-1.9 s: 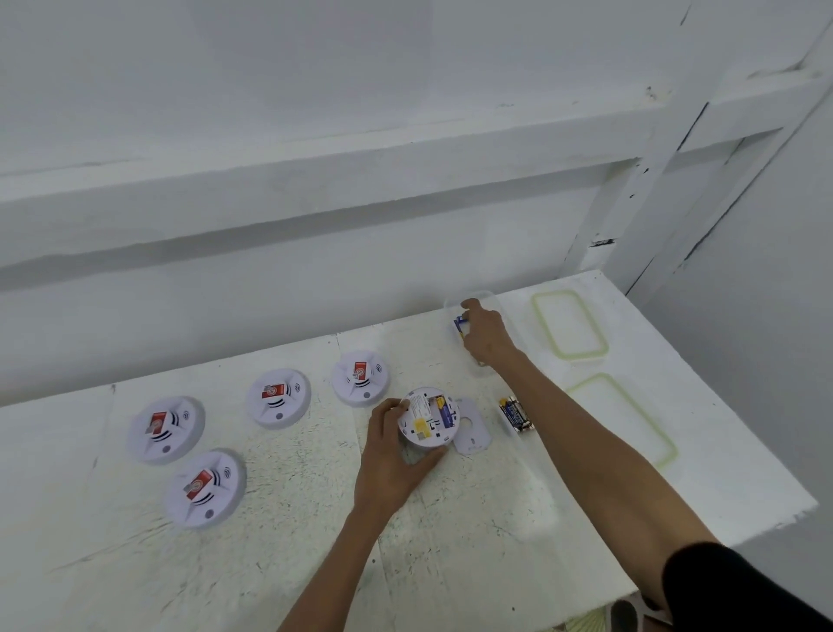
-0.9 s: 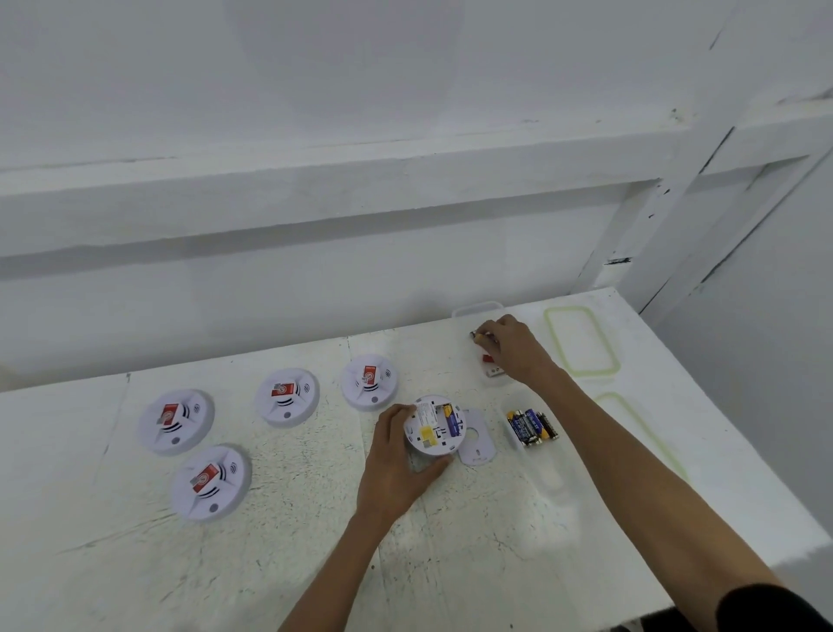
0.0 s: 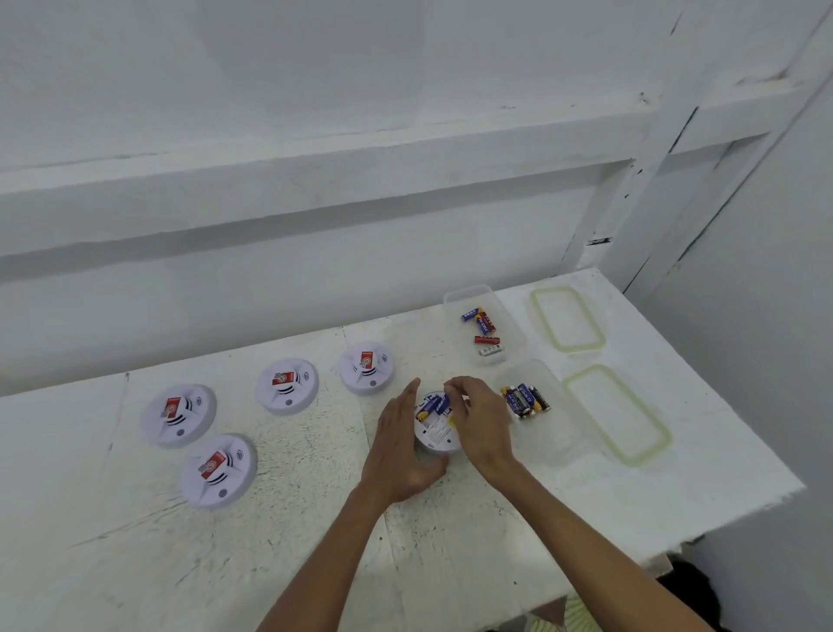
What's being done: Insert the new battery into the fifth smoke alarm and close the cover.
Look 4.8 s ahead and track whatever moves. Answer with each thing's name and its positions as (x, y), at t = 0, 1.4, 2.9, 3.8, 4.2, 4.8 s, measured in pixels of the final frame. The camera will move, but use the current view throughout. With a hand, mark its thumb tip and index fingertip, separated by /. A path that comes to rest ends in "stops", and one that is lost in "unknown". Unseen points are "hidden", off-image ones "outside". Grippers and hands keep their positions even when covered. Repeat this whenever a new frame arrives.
round white smoke alarm: (439, 422) (408, 429) (403, 430) (407, 427) stops
white smoke alarm back cover: hidden (459, 408) (405, 425) (407, 421) hidden hidden
blue AA battery: (442, 405) (400, 424) hidden hidden hidden hidden
left hand: (450, 449)/(420, 386) (428, 463)/(390, 400) (423, 457)/(379, 397) (422, 448)/(381, 399) (408, 437)/(385, 398) (415, 444)/(393, 399)
right hand: (454, 388)/(450, 385) (452, 427)/(469, 388) (405, 444)/(409, 396) (440, 449)/(429, 408) (427, 420)/(430, 413) (431, 419)/(426, 418)

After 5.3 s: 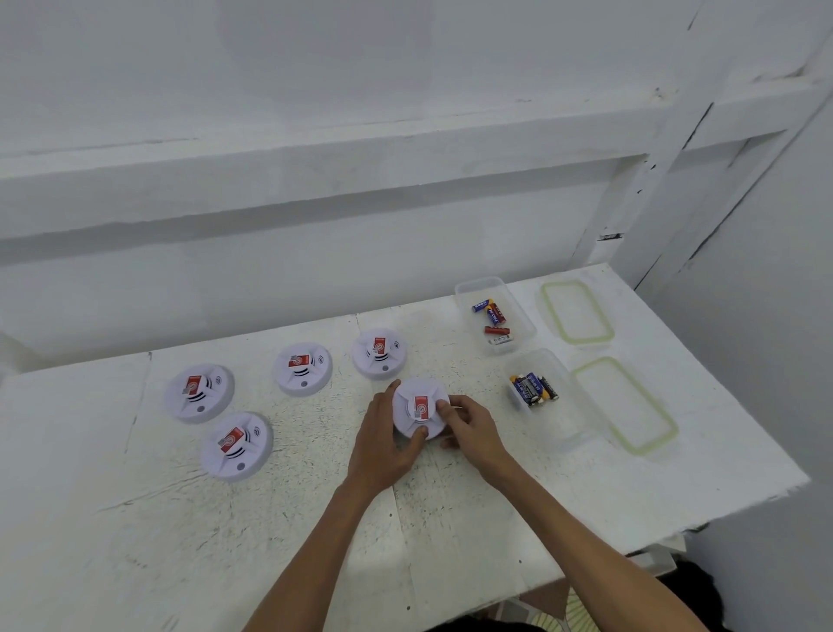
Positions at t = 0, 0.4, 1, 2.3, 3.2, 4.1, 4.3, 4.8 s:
round white smoke alarm: (420, 408) (420, 407) (422, 408) (421, 408) (422, 409) (403, 403) (375, 406) (357, 414)
left hand: (426, 426)/(406, 385) (426, 426)/(406, 384) (404, 413)/(400, 383) (403, 414)/(403, 386) (402, 413)/(403, 384) (396, 408)/(386, 378) (399, 422)/(368, 377) (373, 441)/(349, 415)
right hand: (441, 402)/(437, 403) (441, 402)/(437, 403) (442, 402)/(437, 406) (442, 402)/(437, 405) (442, 402)/(437, 406) (423, 393)/(423, 397) (392, 394)/(402, 394) (380, 405)/(384, 397)

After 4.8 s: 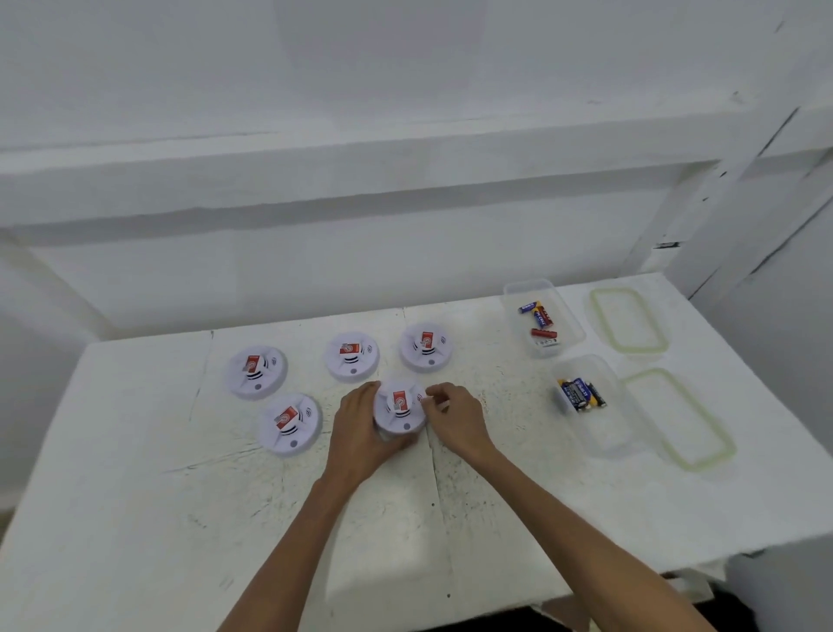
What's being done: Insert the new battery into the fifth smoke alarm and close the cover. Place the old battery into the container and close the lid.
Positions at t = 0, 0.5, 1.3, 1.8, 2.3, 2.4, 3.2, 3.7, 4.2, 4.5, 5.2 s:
small green-rimmed lid: (627, 321) (627, 321) (627, 321) (583, 288) (552, 311) (550, 311) (544, 308) (544, 303) (551, 299) stops
left hand: (419, 432)/(397, 405) (475, 390)/(456, 362) (559, 347)/(554, 326) (535, 311)/(513, 312) (539, 330)/(518, 324) (540, 331)/(515, 324) (528, 324)/(500, 317) (528, 321)/(494, 310) (524, 327)/(514, 318) stops
right hand: (427, 398)/(430, 391) (485, 371)/(475, 367) (648, 342)/(660, 327) (599, 297)/(602, 280) (587, 316)/(592, 300) (584, 321)/(589, 306) (577, 307)/(573, 293) (568, 305)/(567, 304) (558, 311)/(551, 308) (563, 345)/(559, 319) (541, 304)/(542, 262)

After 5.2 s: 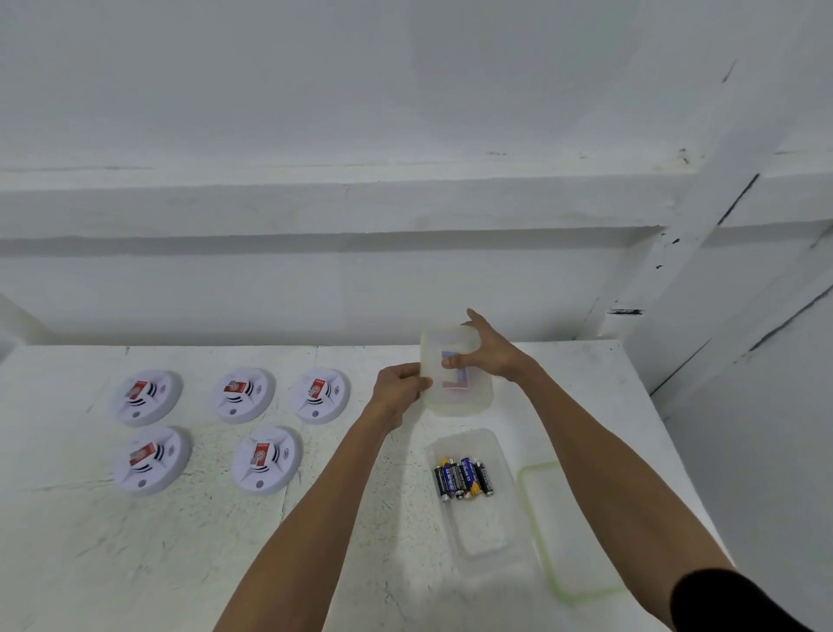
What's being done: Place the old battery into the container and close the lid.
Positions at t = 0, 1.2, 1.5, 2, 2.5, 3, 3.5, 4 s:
large green-rimmed lid: (571, 530) (542, 491) (464, 497) (470, 499) stops
large clear battery container: (476, 498) (470, 500) (467, 508) stops
left hand: (428, 384)/(424, 371) (442, 480)/(441, 468) (440, 473)/(438, 492) (448, 486)/(422, 478) (447, 483)/(433, 493) (441, 483)/(435, 488) (441, 480)/(426, 457) (450, 496)/(458, 443)
right hand: (444, 365)/(467, 315) (536, 474)/(556, 450) (444, 487)/(466, 461) (488, 501)/(513, 472) (491, 505)/(511, 484) (486, 505)/(507, 469) (466, 594)/(505, 464) (473, 583)/(510, 469)

